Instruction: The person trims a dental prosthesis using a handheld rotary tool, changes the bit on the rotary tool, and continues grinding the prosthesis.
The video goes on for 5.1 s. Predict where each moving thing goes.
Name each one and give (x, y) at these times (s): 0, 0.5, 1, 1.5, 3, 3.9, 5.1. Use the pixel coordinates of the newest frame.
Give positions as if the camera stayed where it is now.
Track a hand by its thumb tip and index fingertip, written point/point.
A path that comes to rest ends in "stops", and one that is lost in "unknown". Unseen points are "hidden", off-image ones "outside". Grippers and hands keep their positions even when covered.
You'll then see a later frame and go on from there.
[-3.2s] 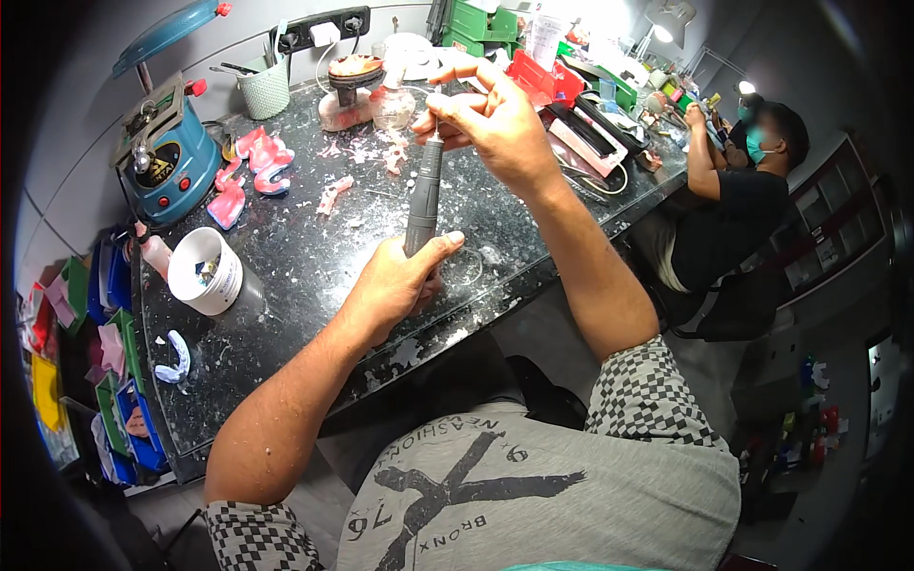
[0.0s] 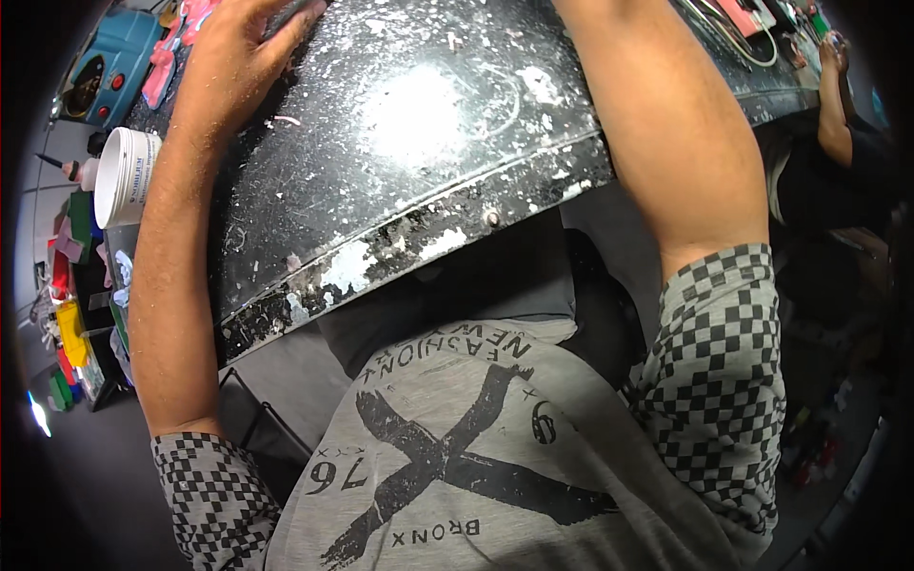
gray handheld rotary tool: hidden hidden outside outside (288, 3) (309, 3) (313, 9)
small pink dental prosthesis: hidden hidden hidden (256, 3) (108, 64) (107, 65) (94, 67)
left hand: (321, 8)/outside outside outside (285, 5)/(266, 2) (198, 62)/(190, 51) (193, 59)/(193, 49) (184, 58)/(179, 55)

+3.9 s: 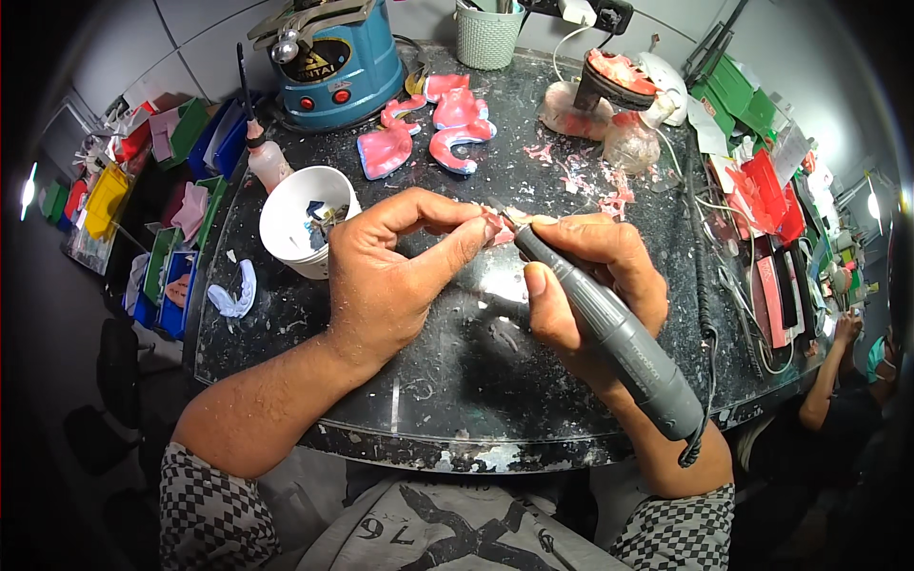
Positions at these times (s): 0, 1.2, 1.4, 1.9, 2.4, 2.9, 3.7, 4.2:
gray handheld rotary tool: (613, 331) (610, 331) (608, 330) (605, 335) (603, 335) (598, 337) (603, 338) (593, 340)
right hand: (524, 273)/(548, 227) (526, 267)/(545, 220) (525, 266)/(541, 223) (520, 271)/(536, 227) (520, 273)/(535, 230) (518, 274)/(536, 234) (522, 272)/(546, 229) (511, 280)/(529, 240)

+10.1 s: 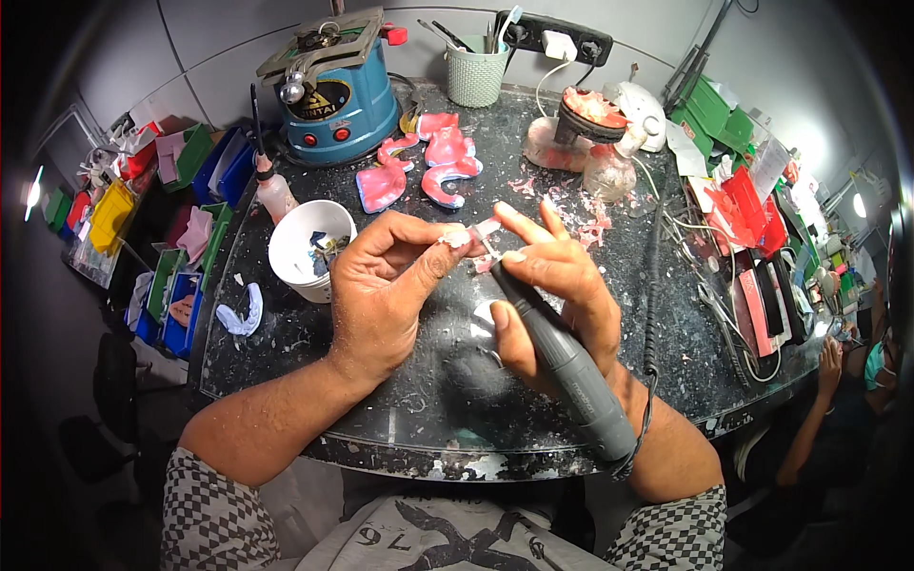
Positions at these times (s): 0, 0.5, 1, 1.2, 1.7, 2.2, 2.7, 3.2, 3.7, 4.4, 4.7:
gray handheld rotary tool: (566, 358) (567, 363) (571, 356) (574, 355) (570, 358) (569, 357) (559, 359) (565, 354) (572, 357) (583, 350) (584, 349)
right hand: (498, 300)/(515, 259) (498, 304)/(514, 267) (504, 297)/(522, 259) (500, 299)/(521, 262) (500, 306)/(513, 267) (497, 307)/(511, 268) (487, 311)/(502, 269) (496, 297)/(514, 261) (500, 299)/(518, 262) (519, 287)/(541, 248) (518, 290)/(538, 249)

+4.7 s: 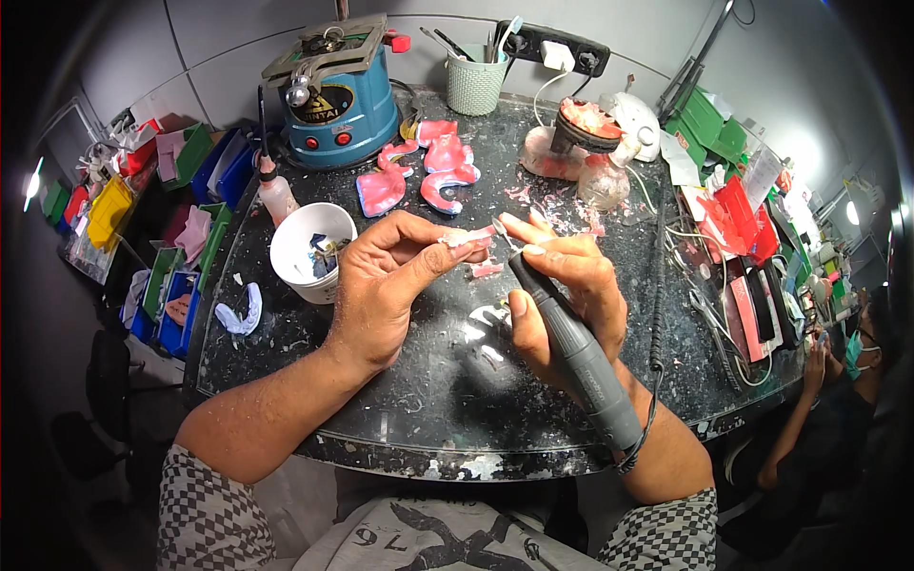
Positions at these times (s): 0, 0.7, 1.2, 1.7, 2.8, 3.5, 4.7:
gray handheld rotary tool: (577, 350) (576, 351) (579, 357) (589, 358) (599, 359) stops
left hand: (452, 247)/(455, 238) (453, 248)/(452, 233) (458, 256)/(458, 239) (457, 266)/(465, 245) (449, 262)/(471, 250) (449, 264)/(472, 249) (451, 266)/(469, 258)
right hand: (513, 293)/(533, 254) (509, 297)/(529, 256) (507, 304)/(525, 266) (517, 304)/(535, 268) (528, 308)/(546, 270) (531, 303)/(549, 265) (530, 310)/(547, 273)

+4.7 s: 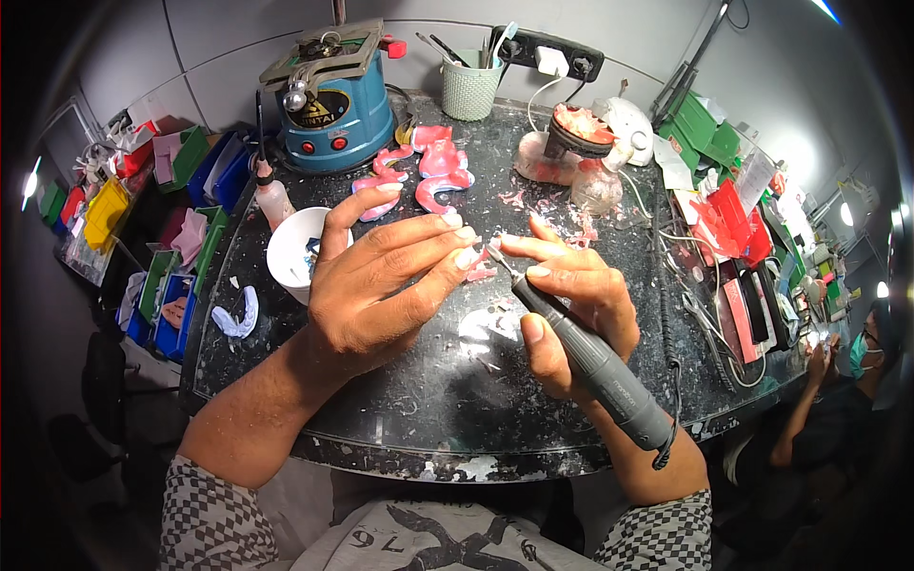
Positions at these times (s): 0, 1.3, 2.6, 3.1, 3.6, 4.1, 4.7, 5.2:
gray handheld rotary tool: (594, 360) (594, 349) (595, 304) (599, 302) (594, 305) (584, 310) (563, 324) (557, 337)
small pink dental prosthesis: (478, 253) (475, 251) (457, 241) (459, 244) stops
left hand: (446, 270)/(464, 262) (445, 268)/(462, 249) (452, 245)/(450, 219) (456, 252)/(448, 223) (456, 255)/(452, 226) (457, 259)/(453, 229) (450, 256)/(450, 232) (450, 260)/(449, 241)
right hand: (524, 313)/(540, 276) (535, 289)/(559, 249) (527, 257)/(526, 236) (527, 256)/(521, 242) (518, 261)/(516, 246) (506, 275)/(506, 248) (481, 294)/(482, 261) (481, 296)/(488, 259)

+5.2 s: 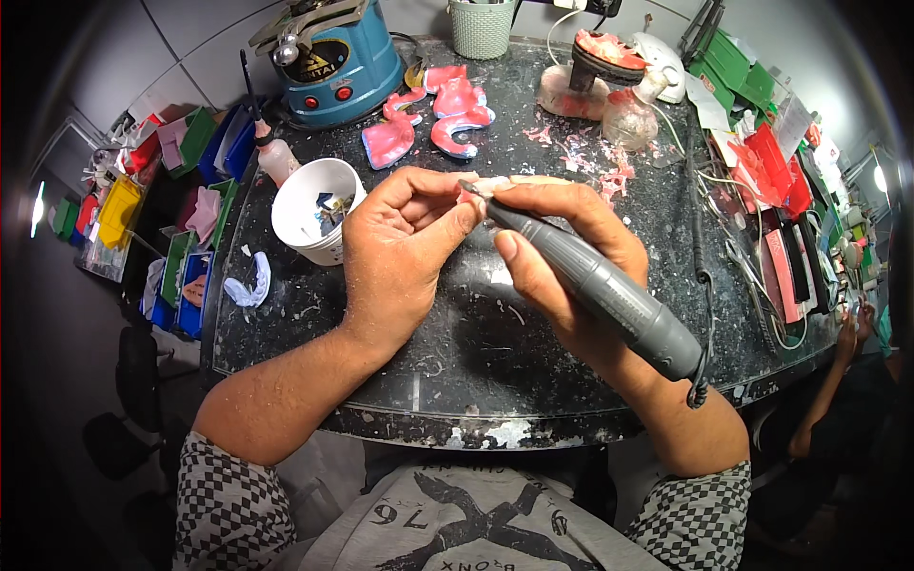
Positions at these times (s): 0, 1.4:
gray handheld rotary tool: (596, 285) (621, 276)
left hand: (471, 201)/(469, 180) (489, 204)/(489, 173)
right hand: (507, 239)/(512, 196) (535, 224)/(543, 182)

